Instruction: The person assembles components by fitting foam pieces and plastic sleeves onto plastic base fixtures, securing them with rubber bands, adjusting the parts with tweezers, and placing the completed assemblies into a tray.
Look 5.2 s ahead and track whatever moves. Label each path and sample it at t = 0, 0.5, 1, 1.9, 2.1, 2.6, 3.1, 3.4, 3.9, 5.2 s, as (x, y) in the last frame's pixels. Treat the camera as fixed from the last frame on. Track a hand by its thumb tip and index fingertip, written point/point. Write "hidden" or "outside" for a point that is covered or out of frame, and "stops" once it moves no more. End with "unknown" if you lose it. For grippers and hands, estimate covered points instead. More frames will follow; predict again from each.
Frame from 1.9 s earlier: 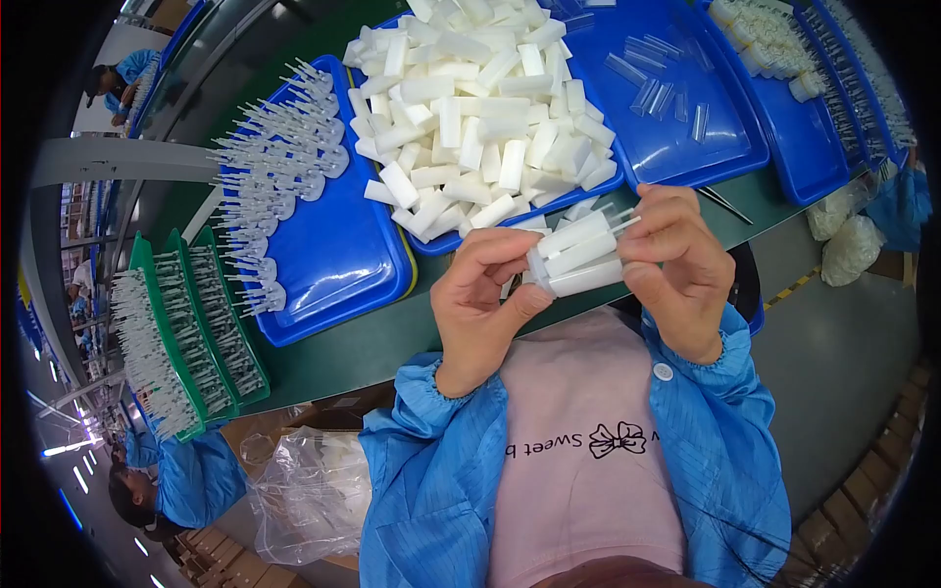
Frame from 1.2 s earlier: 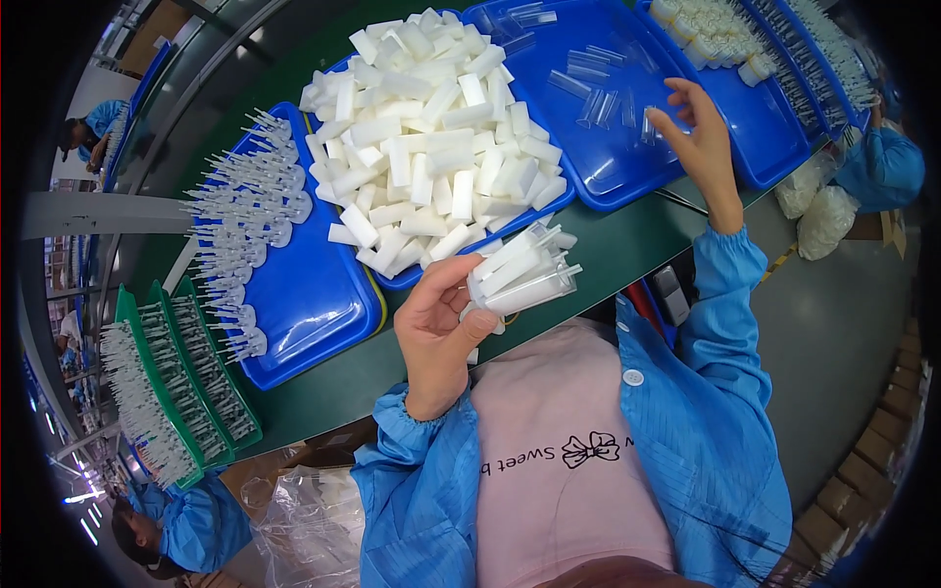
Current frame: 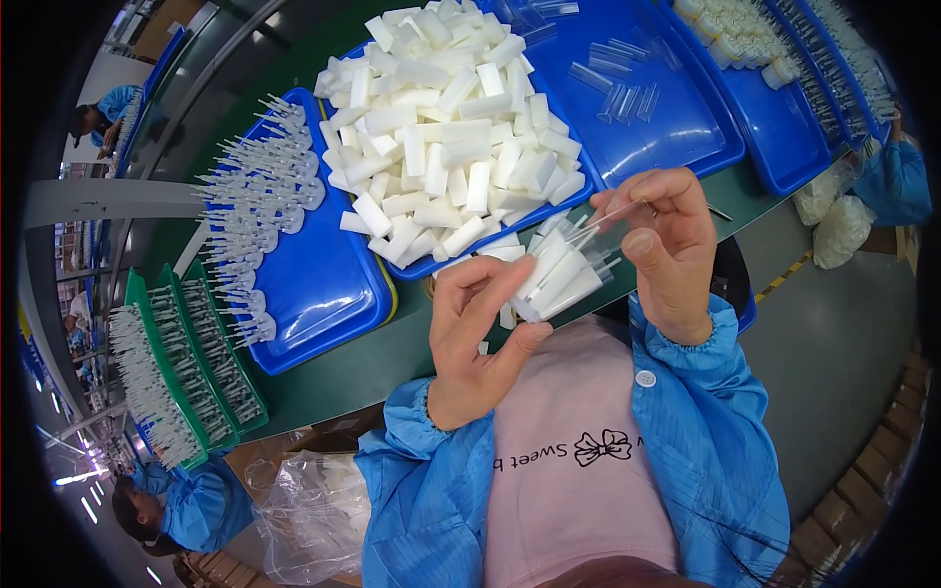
foam-filled base fixture assembly: (556, 276) (567, 283) (560, 289) (522, 320) (493, 318) (313, 326) (424, 337) (487, 295) (428, 305) (453, 307)
clear plastic sleeve: (606, 219) (613, 227) (596, 257) hidden hidden hidden hidden hidden hidden hidden
yellow rubber band: hidden hidden hidden hidden hidden hidden (499, 270) (483, 266) (475, 336) (458, 309)
left hand: (547, 324)/(519, 261) (554, 334)/(547, 279) (561, 347)/(516, 245) (494, 300)/(561, 278) (492, 304)/(542, 275) (308, 322)/(314, 254) (480, 353)/(431, 258) (528, 309)/(495, 266) (488, 326)/(459, 289) (428, 321)/(478, 237)
right hand: (636, 240)/(634, 189) (641, 249)/(638, 192) (612, 274)/(626, 220) (532, 361)/(498, 285) (512, 362)/(467, 301) (503, 304)/(495, 301) (514, 269)/(514, 262) (491, 264)/(497, 256) (520, 335)/(510, 319) (659, 242)/(657, 211)

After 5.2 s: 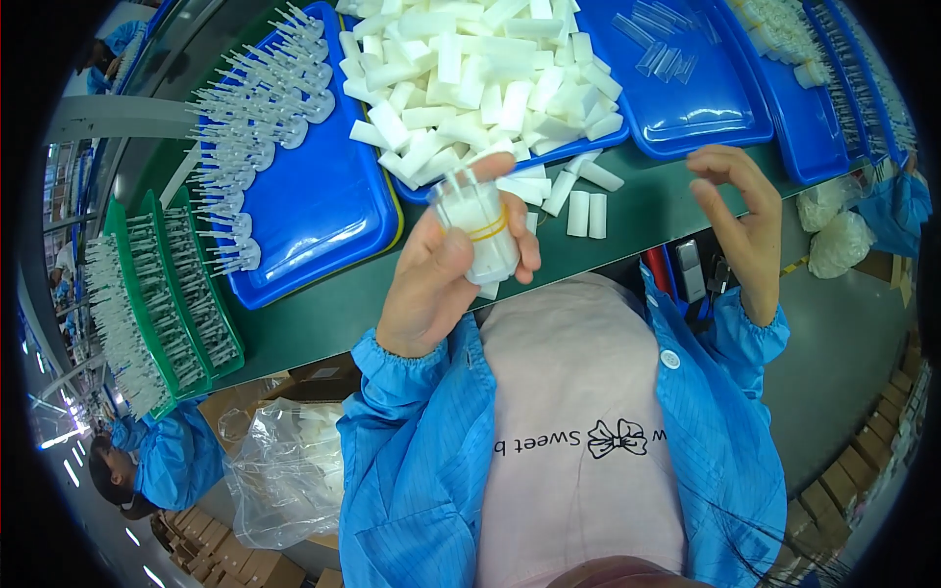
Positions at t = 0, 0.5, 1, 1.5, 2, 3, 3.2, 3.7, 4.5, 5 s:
foam-filled base fixture assembly: (478, 228) (495, 223) (503, 228) (555, 254) (559, 260) (560, 253) (553, 240) (564, 238) (565, 230) (564, 243)
yellow rubber band: (484, 231) (496, 218) (504, 227) (548, 264) (552, 266) (553, 266) (543, 261) (549, 262) stops
metal tweezers: hidden (690, 194) (717, 176) (669, 189) (672, 193) (679, 206) (672, 201) (666, 189) (663, 186) (675, 183)
left hand: (456, 233)/(508, 158) (424, 186)/(521, 170) (454, 198)/(528, 165) (598, 292)/(566, 187) (596, 295)/(573, 200) (580, 278)/(567, 189) (563, 263)/(555, 181) (568, 263)/(565, 185) (545, 254)/(557, 180) (583, 275)/(572, 186)
right hand: (695, 196)/(694, 165) (719, 208)/(720, 202) (696, 179)/(693, 174) (644, 201)/(629, 184) (630, 218)/(618, 210) (625, 224)/(619, 213) (621, 220)/(616, 206) (645, 205)/(628, 189) (625, 197)/(617, 186) (649, 192)/(639, 182)

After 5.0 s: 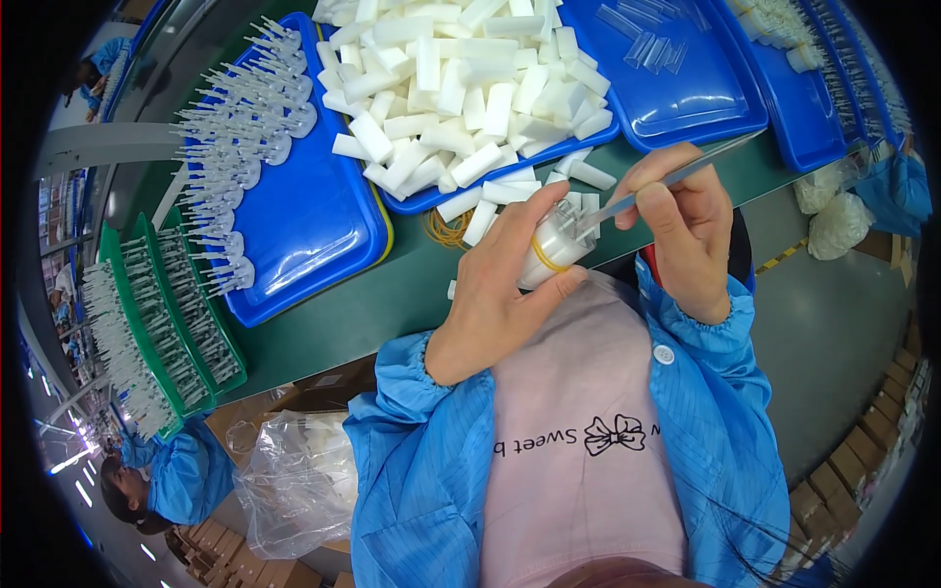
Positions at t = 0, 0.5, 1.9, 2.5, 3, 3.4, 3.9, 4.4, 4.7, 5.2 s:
foam-filled base fixture assembly: (557, 245) (544, 233) (545, 237) (559, 242) (554, 249) (536, 253) (548, 264) (542, 272) (549, 274) (539, 266)
metal tweezers: (669, 179) (654, 184) (676, 165) (675, 202) (675, 166) (682, 188) (647, 170) (662, 165) (632, 171) (692, 173)
left hand: (578, 277)/(563, 187) (550, 251)/(542, 174) (571, 274)/(541, 182) (565, 266)/(560, 202) (541, 250)/(562, 205) (513, 245)/(561, 207) (505, 216)/(580, 221) (499, 208)/(591, 244) (509, 210)/(593, 250) (498, 206)/(587, 225)
right hand: (642, 193)/(632, 182) (617, 204)/(610, 189) (646, 182)/(632, 170) (609, 216)/(602, 207) (650, 199)/(633, 185) (641, 209)/(627, 195) (626, 210)/(614, 201) (649, 194)/(634, 184) (612, 227)/(601, 218) (713, 172)/(702, 156)

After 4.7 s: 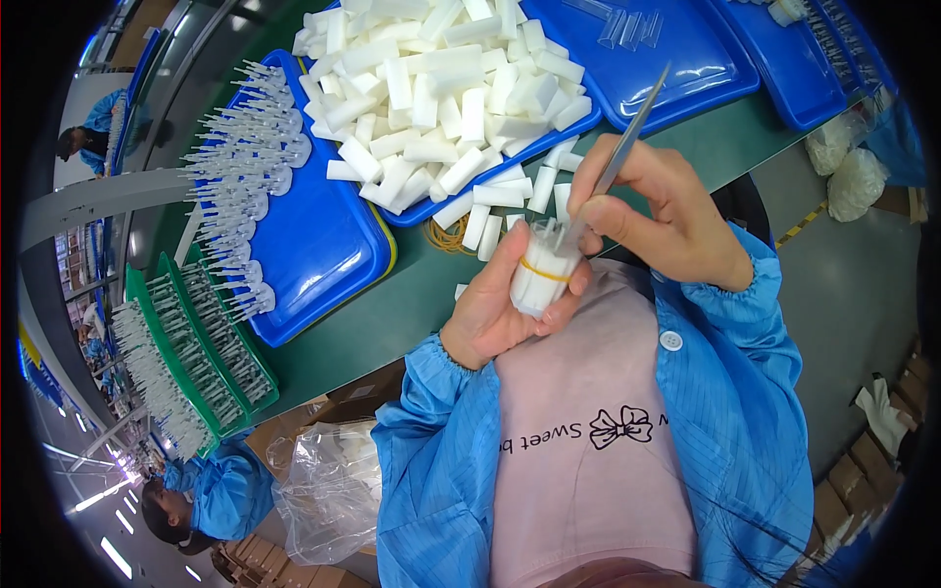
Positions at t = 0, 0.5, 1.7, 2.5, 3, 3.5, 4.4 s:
foam-filled base fixture assembly: (545, 270) (533, 264) (785, 9) (793, 9) stops
metal tweezers: (619, 156) (690, 148) (720, 149) stops
white foam piece: (460, 291) hidden (476, 286) (472, 265) stops
left hand: (499, 213)/(588, 242) (488, 210)/(578, 217) (478, 301)/(476, 279) (456, 286)/(440, 304) (461, 286)/(448, 306) unknown
right hand: (590, 218)/(581, 210) (706, 144)/(691, 130) (765, 15)/(790, 7) (768, 16)/(780, 2) (783, 21)/(775, 3) (795, 28)/(785, 5) (807, 33)/(789, 6)

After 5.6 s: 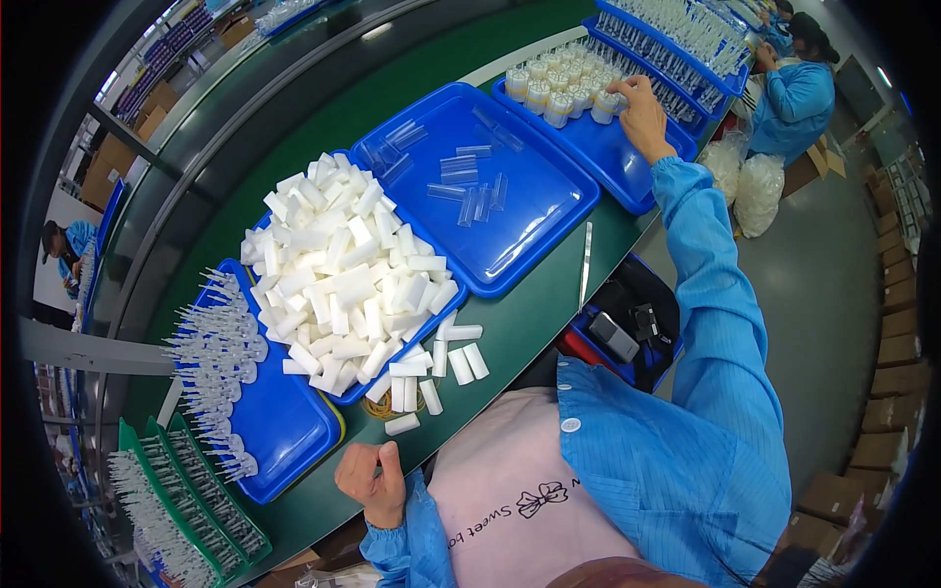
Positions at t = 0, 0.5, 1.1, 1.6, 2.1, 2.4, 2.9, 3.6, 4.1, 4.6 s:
metal tweezers: (585, 265) (585, 265) (585, 265) (585, 265) (570, 272) stops
pronged plastic base fixture: hidden hidden hidden hidden (245, 467) (245, 467) (236, 470) (426, 443) (421, 444) (393, 473)
white foam piece: (463, 332) (463, 332) (463, 332) (463, 332) (463, 332) (463, 332) (477, 323) (483, 334) (476, 377) (418, 420)
left hand: (388, 442)/(385, 458) (384, 432)/(382, 449) (385, 441)/(384, 457) (385, 451)/(384, 467) (362, 445)/(364, 459) (311, 443)/(312, 447) (240, 462)/(225, 464) (425, 456)/(415, 452) (453, 439)/(445, 418) (434, 432)/(417, 420)
right hand: (633, 110)/(611, 92) (634, 113)/(614, 97) (629, 110)/(613, 92) (634, 102)/(619, 81) (594, 269)/(578, 260) (521, 312)/(509, 302) (482, 333)/(481, 317) (493, 318)/(481, 317) (481, 348)/(487, 337) (467, 365)/(448, 333)

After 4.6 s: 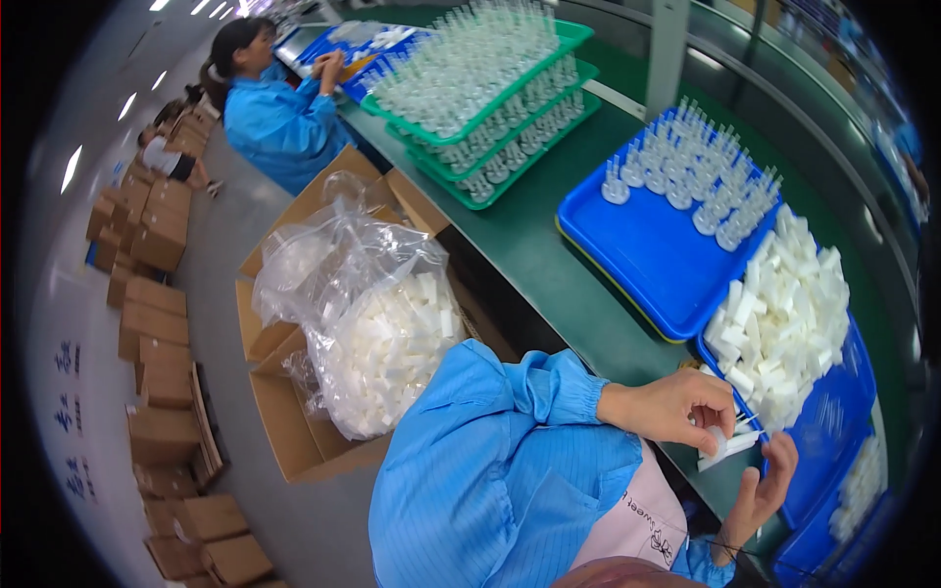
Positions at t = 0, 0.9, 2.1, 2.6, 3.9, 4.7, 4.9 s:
pronged plastic base fixture: (718, 445) (736, 444) (743, 471) (738, 411) (745, 462) (730, 445) (733, 457)
white foam piece: hidden (778, 479) (737, 471) hidden hidden hidden hidden
white foam piece: (746, 429) (746, 429) (746, 429) hidden (733, 456) hidden hidden
white foam piece: (726, 430) (726, 430) (726, 430) (726, 430) hidden (758, 451) (759, 449)
left hand: (708, 454)/(718, 437) (703, 459)/(726, 450) (691, 457)/(722, 438) (689, 398)/(705, 377) (689, 453)/(718, 435) (681, 426)/(695, 416) (684, 438)/(699, 433)
right hand: (747, 469)/(766, 449) (781, 480)/(796, 457) (745, 471)/(747, 468) (728, 451)/(735, 437) (731, 464)/(742, 459) (759, 458)/(757, 447) (763, 458)/(756, 445)

